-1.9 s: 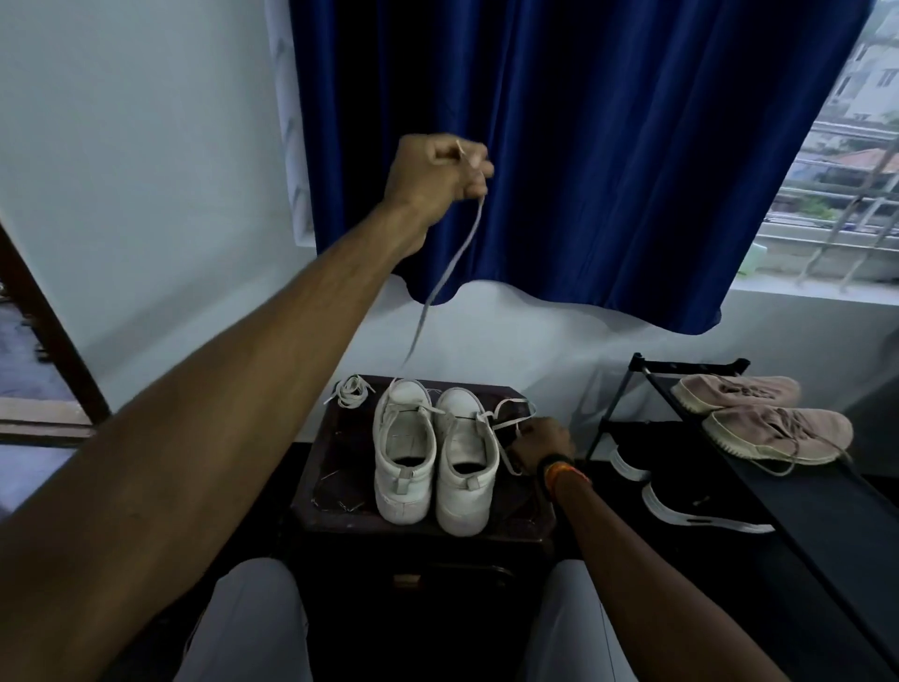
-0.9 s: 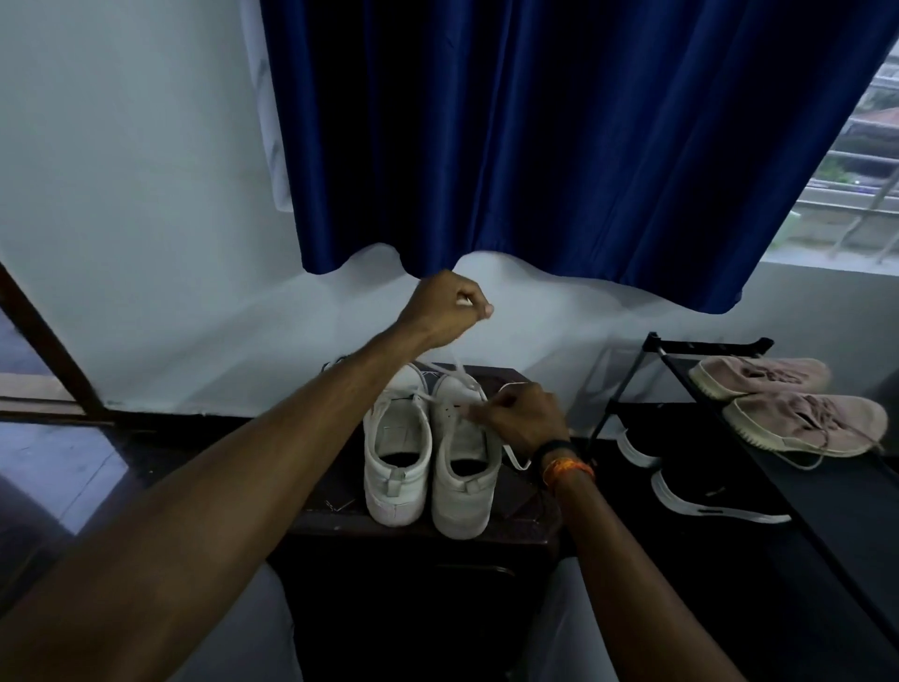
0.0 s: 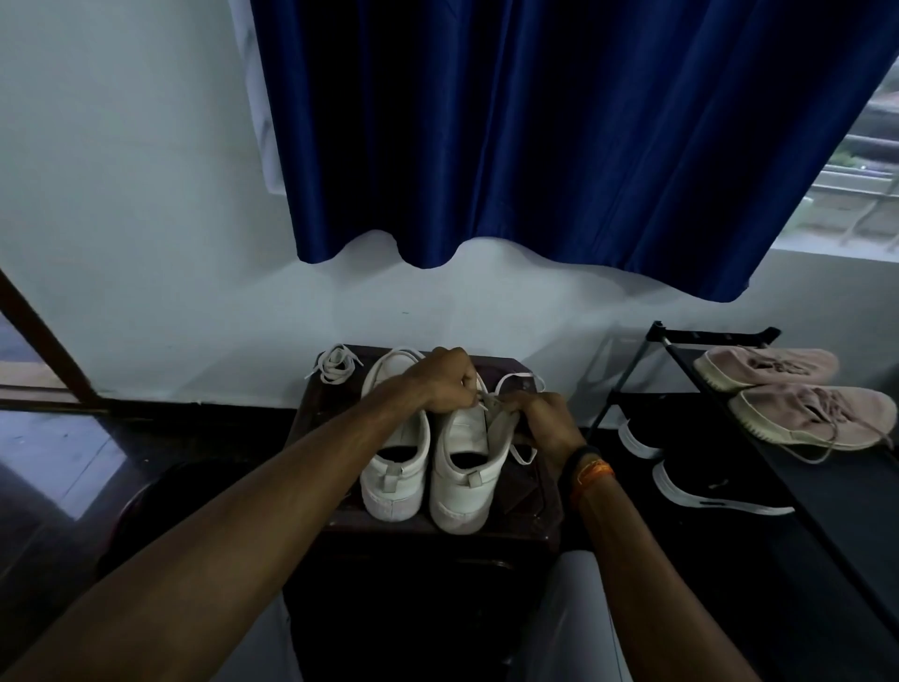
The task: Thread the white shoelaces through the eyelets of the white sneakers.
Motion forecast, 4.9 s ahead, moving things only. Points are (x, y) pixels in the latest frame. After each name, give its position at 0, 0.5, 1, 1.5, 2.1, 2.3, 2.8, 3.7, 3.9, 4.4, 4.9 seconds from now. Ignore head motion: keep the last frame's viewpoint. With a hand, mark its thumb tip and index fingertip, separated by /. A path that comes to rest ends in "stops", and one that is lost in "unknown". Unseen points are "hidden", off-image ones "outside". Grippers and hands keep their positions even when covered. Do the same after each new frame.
white shoelace: (499, 389) (500, 388) (497, 389) (498, 389) (498, 391) (500, 390) (501, 391) (523, 402) (514, 397) (497, 395) (517, 411)
left hand: (469, 398)/(469, 402) (464, 393)/(458, 400) (467, 404)/(469, 402) (476, 402)/(480, 402) (470, 399)/(473, 401) (471, 399)/(473, 402) (476, 397)/(480, 398) (501, 450)/(476, 434) (508, 484)/(487, 453) (501, 479)/(472, 449) (502, 474)/(470, 456)
right hand: (509, 407)/(497, 407) (513, 415)/(490, 406) (497, 407)/(491, 408) (502, 409)/(497, 408) (499, 401)/(495, 405) (495, 396)/(496, 410) (506, 398)/(503, 404) (520, 415)/(509, 424) (505, 423)/(493, 412) (499, 402)/(502, 415) (538, 453)/(545, 463)

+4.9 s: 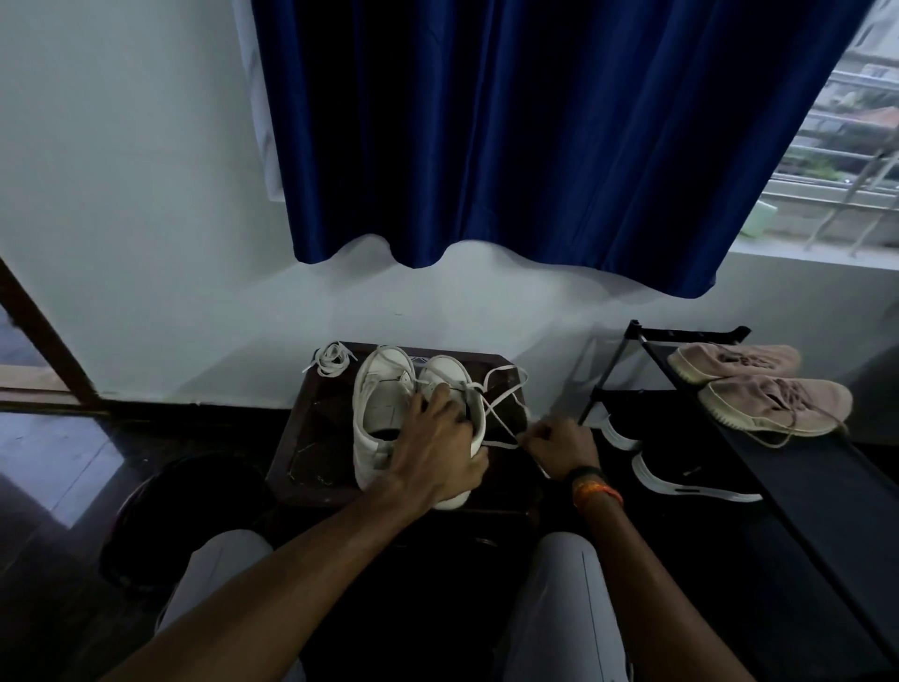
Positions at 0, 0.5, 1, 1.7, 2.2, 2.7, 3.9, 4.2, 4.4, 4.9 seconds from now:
white shoelace: (500, 399) (485, 389) (501, 392) (483, 386) (497, 421) (482, 404) (488, 409) (484, 404) (487, 403) (480, 366)
left hand: (484, 454)/(455, 439) (485, 440)/(461, 431) (484, 438)/(463, 420) (483, 438)/(463, 424) (483, 435)/(462, 426) (483, 444)/(465, 419) (432, 404)/(447, 391) (433, 404)/(449, 395) (444, 365)/(453, 373) (500, 322)/(502, 327)
right hand: (519, 438)/(526, 447) (495, 397)/(482, 395) (612, 341)/(607, 343) (486, 393)/(482, 401) (522, 435)/(517, 441) (473, 388)/(485, 410) (471, 370)/(501, 385) (484, 381)/(479, 390) (491, 370)/(484, 382) (463, 372)/(463, 374)

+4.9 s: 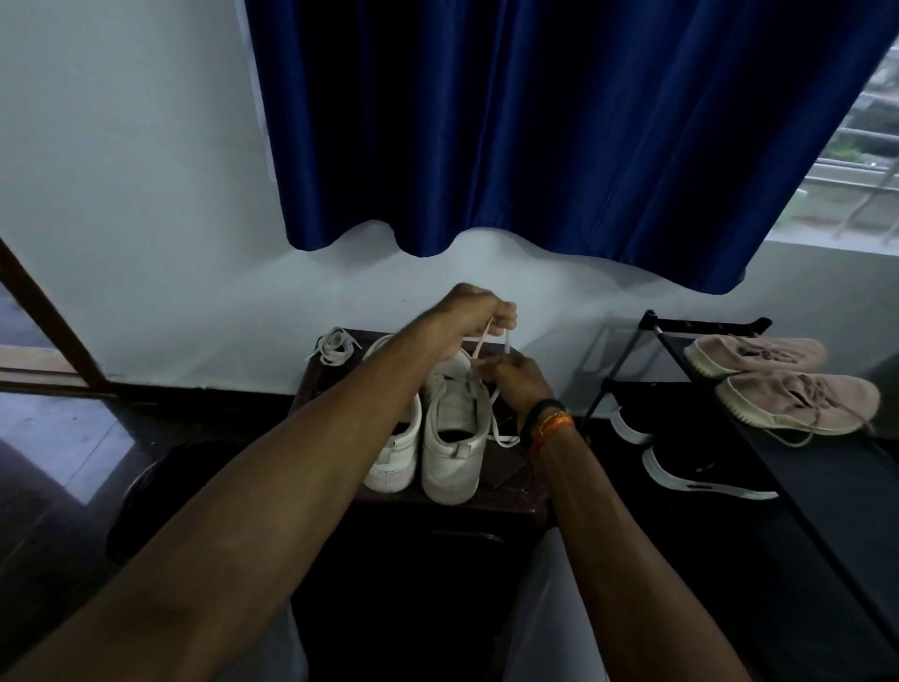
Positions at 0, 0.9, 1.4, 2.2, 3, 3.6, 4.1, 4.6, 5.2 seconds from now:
white shoelace: (489, 359) (500, 383) (473, 385) (498, 398) (481, 395) (446, 376) (444, 376) stops
left hand: (510, 312)/(512, 317) (453, 409)/(451, 407) (473, 298)/(488, 320) (474, 332)/(482, 356) (460, 399)/(434, 378) (427, 386)/(422, 378) unknown
right hand: (471, 364)/(470, 366) (606, 292)/(596, 290) (475, 336)/(468, 364) (481, 328)/(476, 311) (472, 364)/(455, 363) (453, 376)/(458, 376) (451, 375)/(447, 376) stops

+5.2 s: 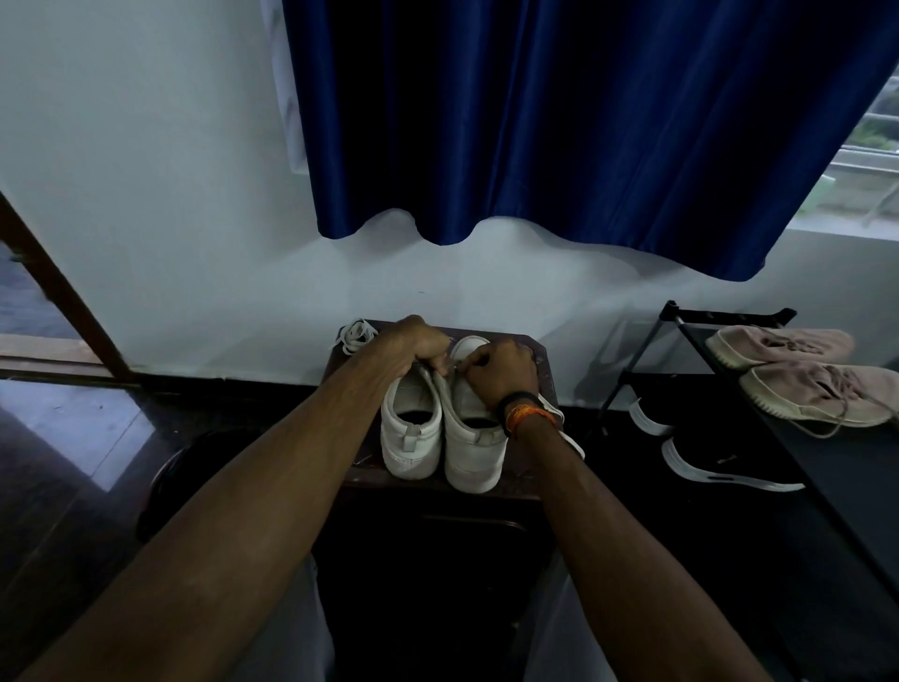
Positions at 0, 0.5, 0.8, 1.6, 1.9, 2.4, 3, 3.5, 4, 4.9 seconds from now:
white shoelace: (461, 364) (459, 365) (470, 352) (475, 355) (450, 359) (443, 354) (432, 360) (459, 363) (375, 318) (476, 371)
left hand: (448, 379)/(445, 366) (450, 373)/(443, 368) (442, 364)/(437, 368) (442, 359)/(445, 365) (409, 323)/(415, 335) (420, 328)/(431, 327) (437, 333)/(439, 333) (445, 364)/(449, 365) (247, 250)/(238, 253) (453, 377)/(444, 363)
right hand: (468, 365)/(463, 368) (464, 369)/(457, 366) (473, 369)/(468, 352) (474, 376)/(467, 358) (480, 376)/(472, 363) (475, 375)/(453, 368) (464, 370)/(467, 373) (463, 372)/(469, 370) (465, 374)/(468, 367) (460, 381)/(478, 394)

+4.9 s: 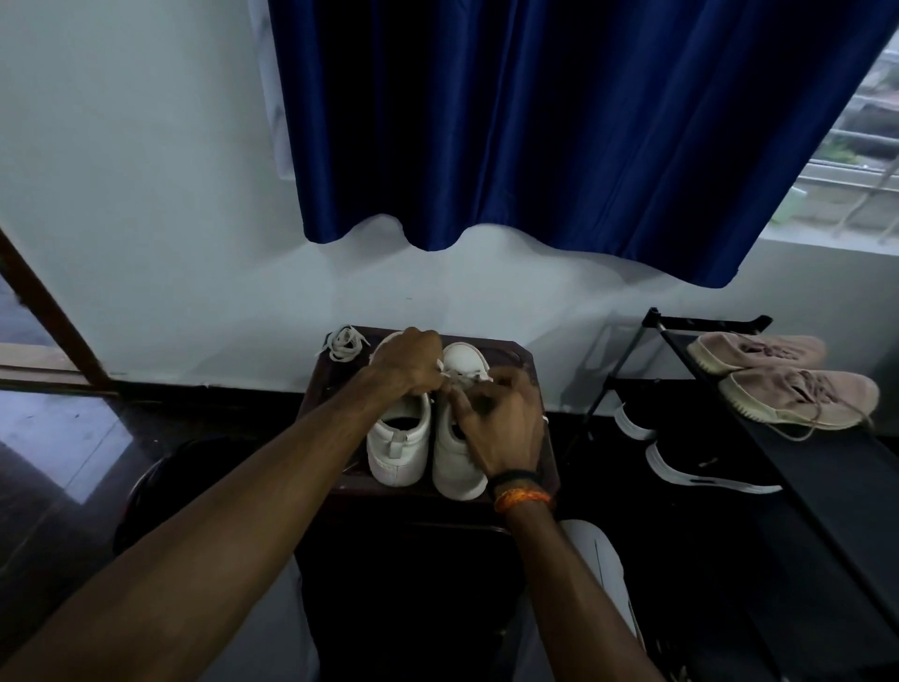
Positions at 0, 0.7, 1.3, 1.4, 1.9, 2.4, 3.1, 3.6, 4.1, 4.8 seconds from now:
white shoelace: (464, 377) (466, 377) (475, 378) (486, 382) (487, 381) (502, 362) (478, 340) (514, 380) (515, 426) (464, 372)
left hand: (441, 383)/(432, 369) (443, 368)/(427, 365) (448, 374)/(427, 356) (461, 376)/(434, 359) (473, 376)/(440, 369) (468, 400)/(456, 364) (392, 301)/(412, 294) (457, 353)/(461, 345) (479, 419)/(494, 378) (444, 380)/(427, 390)
right hand: (448, 387)/(465, 399) (482, 382)/(489, 410) (498, 382)/(494, 397) (509, 397)/(505, 396) (495, 396)/(507, 377) (522, 332)/(520, 354) (530, 371)/(530, 396) (607, 306)/(604, 307) (536, 305)/(522, 301) (459, 367)/(452, 368)

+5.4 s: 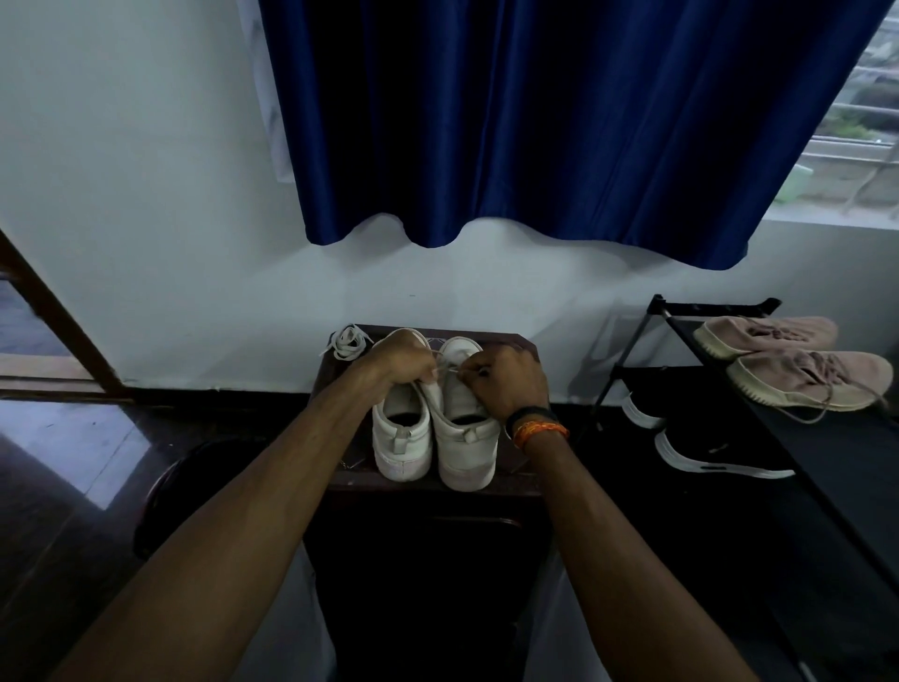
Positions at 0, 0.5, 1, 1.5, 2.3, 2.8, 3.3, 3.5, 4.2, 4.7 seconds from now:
white shoelace: (458, 368) (453, 371) (455, 372) (492, 381) (477, 362) (490, 350) (489, 438) (495, 432) (485, 406) (482, 423)
left hand: (435, 380)/(434, 379) (429, 375)/(432, 379) (429, 381)/(438, 381) (441, 377)/(429, 380) (439, 378)/(429, 380) (444, 375)/(433, 381) (439, 376)/(424, 380) (439, 379)/(421, 377) (451, 375)/(434, 377) (444, 359)/(435, 361)
right hand: (462, 370)/(463, 372) (452, 374)/(453, 377) (457, 374)/(455, 375) (528, 343)/(522, 351) (478, 364)/(477, 367) (509, 309)/(500, 317) (451, 415)/(448, 425) (471, 395)/(465, 408) (502, 363)/(478, 350) (533, 363)/(523, 351)

